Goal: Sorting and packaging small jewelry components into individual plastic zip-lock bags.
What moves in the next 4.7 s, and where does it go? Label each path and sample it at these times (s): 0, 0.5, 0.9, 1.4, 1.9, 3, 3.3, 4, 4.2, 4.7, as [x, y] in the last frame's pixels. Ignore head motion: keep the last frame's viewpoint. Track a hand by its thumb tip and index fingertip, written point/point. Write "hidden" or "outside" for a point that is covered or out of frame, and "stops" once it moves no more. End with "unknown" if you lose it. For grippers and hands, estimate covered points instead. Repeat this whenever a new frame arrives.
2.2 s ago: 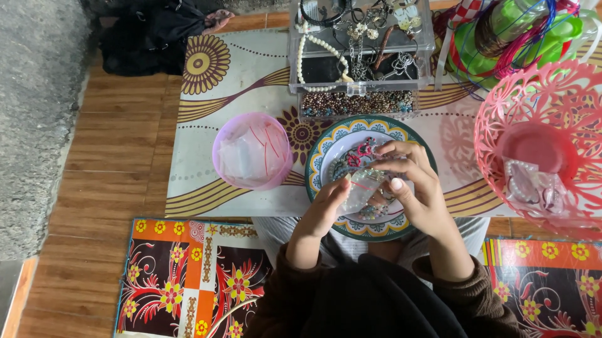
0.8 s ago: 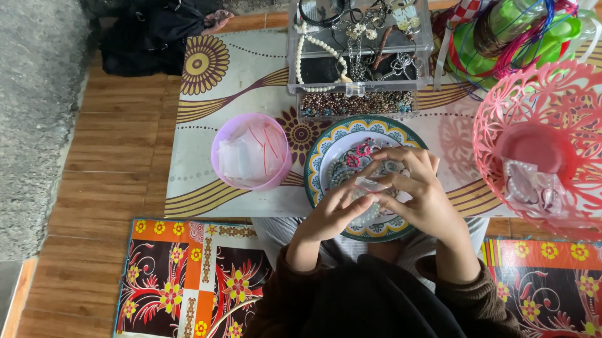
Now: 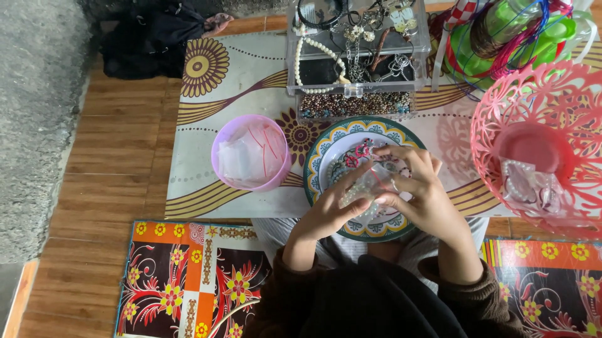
zip-lock bag with pale beads: [365, 191] [368, 189] [362, 178] [365, 180] [364, 186] [369, 188] stops
left hand: [368, 202]/[369, 160] [374, 201]/[379, 189] [363, 185]/[365, 171] [375, 192]/[372, 177] [378, 198]/[376, 183] [359, 185]/[360, 184] [356, 188]/[355, 188] [372, 194]/[368, 194] stops
right hand: [369, 202]/[380, 193] [370, 199]/[376, 193] [367, 185]/[386, 177] [370, 185]/[380, 183] [372, 184]/[384, 192] [376, 188]/[380, 185] [382, 189]/[386, 187] [375, 195]/[375, 192] stops

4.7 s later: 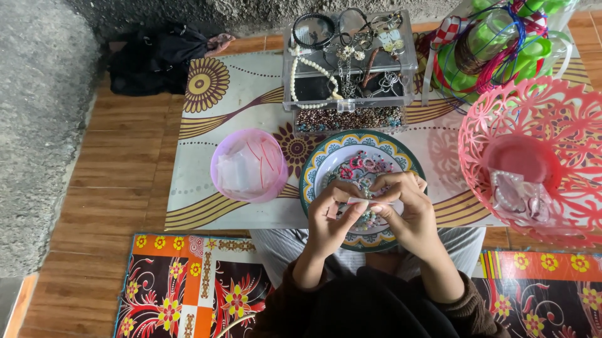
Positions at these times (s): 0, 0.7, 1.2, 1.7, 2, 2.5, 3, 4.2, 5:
zip-lock bag with pale beads: [367, 204] [368, 205] [365, 200] [365, 199] [362, 199] [369, 197] [433, 191] [511, 195] [519, 193]
left hand: [366, 203]/[362, 203] [366, 201]/[363, 203] [356, 196]/[355, 198] [356, 196]/[353, 197] [346, 193]/[346, 197] [357, 193]/[357, 195] [439, 202]/[438, 200] [511, 224]/[514, 212] [289, 188]/[284, 196]
right hand: [368, 205]/[369, 202] [369, 201]/[369, 201] [372, 196]/[372, 195] [371, 196]/[371, 196] [370, 197]/[372, 196] [378, 196]/[382, 196] [469, 202]/[472, 200] [546, 216]/[534, 210] [320, 209]/[336, 159]

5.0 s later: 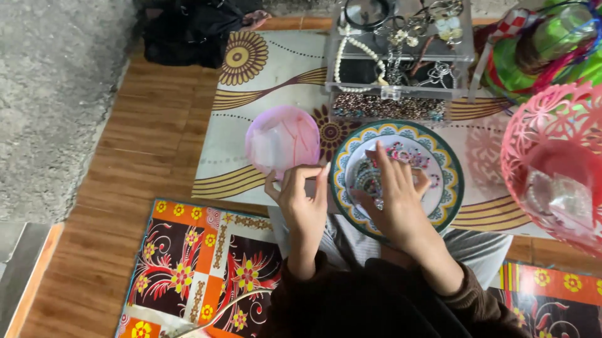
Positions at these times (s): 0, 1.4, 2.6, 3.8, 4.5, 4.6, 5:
clear zip-lock bag with red strip: hidden hidden [360, 158] [394, 194] [388, 192] [392, 187] [397, 195]
left hand: [328, 165]/[322, 173] [307, 153]/[295, 159] [355, 172]/[329, 143] [400, 178]/[416, 153] [412, 175]/[411, 169] [410, 167]/[407, 164] [395, 175]/[400, 173]
right hand: [354, 191]/[379, 141] [309, 185]/[309, 159] [372, 171]/[375, 146] [412, 192]/[413, 173] [409, 172]/[418, 176] [406, 171]/[415, 173] [403, 172]/[397, 170]

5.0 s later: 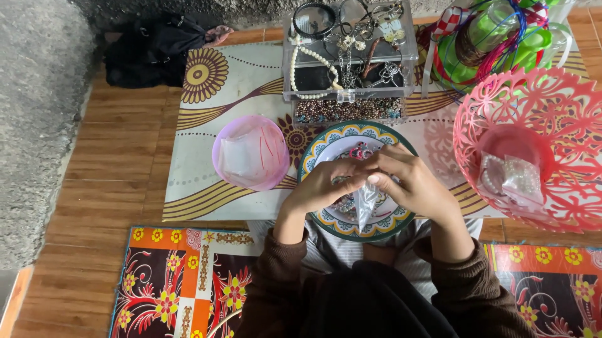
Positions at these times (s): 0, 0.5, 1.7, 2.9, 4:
clear zip-lock bag with red strip: [365, 200] [354, 184] [341, 161] [344, 161] [349, 167]
left hand: [361, 180]/[367, 177] [367, 178]/[367, 165] [359, 170]/[353, 137] [365, 172]/[356, 138] [367, 178]/[364, 147]
right hand: [366, 178]/[361, 176] [369, 164]/[374, 179] [377, 162]/[374, 156] [389, 151]/[384, 149] [369, 164]/[372, 159]

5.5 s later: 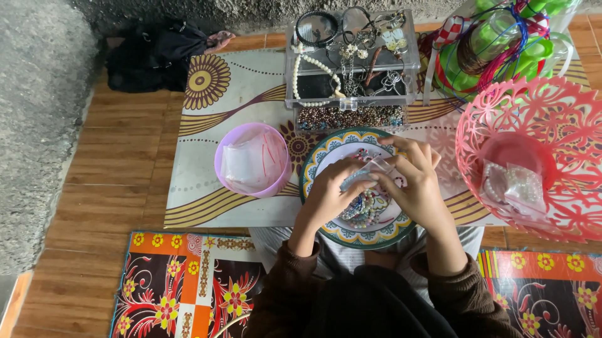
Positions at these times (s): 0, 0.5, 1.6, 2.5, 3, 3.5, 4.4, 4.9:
clear zip-lock bag with red strip: [367, 174] [363, 159] [366, 154] [366, 157] [367, 154] [366, 154] [369, 148] [432, 140]
light blue bead bracelet: [357, 177] [353, 165] hidden hidden hidden hidden hidden [430, 134]
left hand: [374, 183]/[372, 169] [365, 165]/[365, 162] [367, 145]/[367, 143] [370, 152]/[370, 149] [367, 151]/[368, 150] [361, 149]/[363, 150] [366, 147]/[365, 147] [425, 168]/[434, 158]
right hand: [370, 173]/[383, 169] [382, 156]/[382, 154] [376, 145]/[379, 142] [369, 155]/[373, 151] [370, 157]/[375, 150] [373, 152]/[378, 148] [374, 147]/[376, 144] [442, 166]/[444, 163]

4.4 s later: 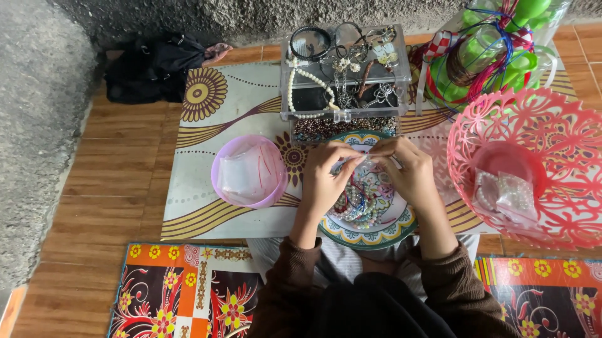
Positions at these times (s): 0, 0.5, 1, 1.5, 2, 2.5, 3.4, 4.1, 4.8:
clear zip-lock bag with red strip: [365, 158] [425, 149] [504, 187] [497, 197] [490, 188] stops
light blue bead bracelet: hidden [423, 143] [458, 167] [493, 190] [489, 184] stops
clear zip-lock bag with red strip: hidden hidden hidden hidden hidden hidden [270, 152] [361, 143] [374, 146]
left hand: [362, 157]/[361, 157] [419, 177]/[427, 168] [481, 209]/[490, 193] [471, 207]/[472, 190] [290, 175]/[286, 165] [275, 187]/[272, 194] [263, 168]/[258, 150] [345, 147]/[352, 133] [360, 163]/[358, 136]
right hand: [370, 157]/[371, 154] [436, 175]/[438, 173] [505, 212]/[507, 201] [500, 207]/[505, 193] [312, 201]/[313, 175] [287, 196]/[290, 192] [305, 193]/[288, 169] [378, 151]/[386, 146] [389, 140]/[381, 145]

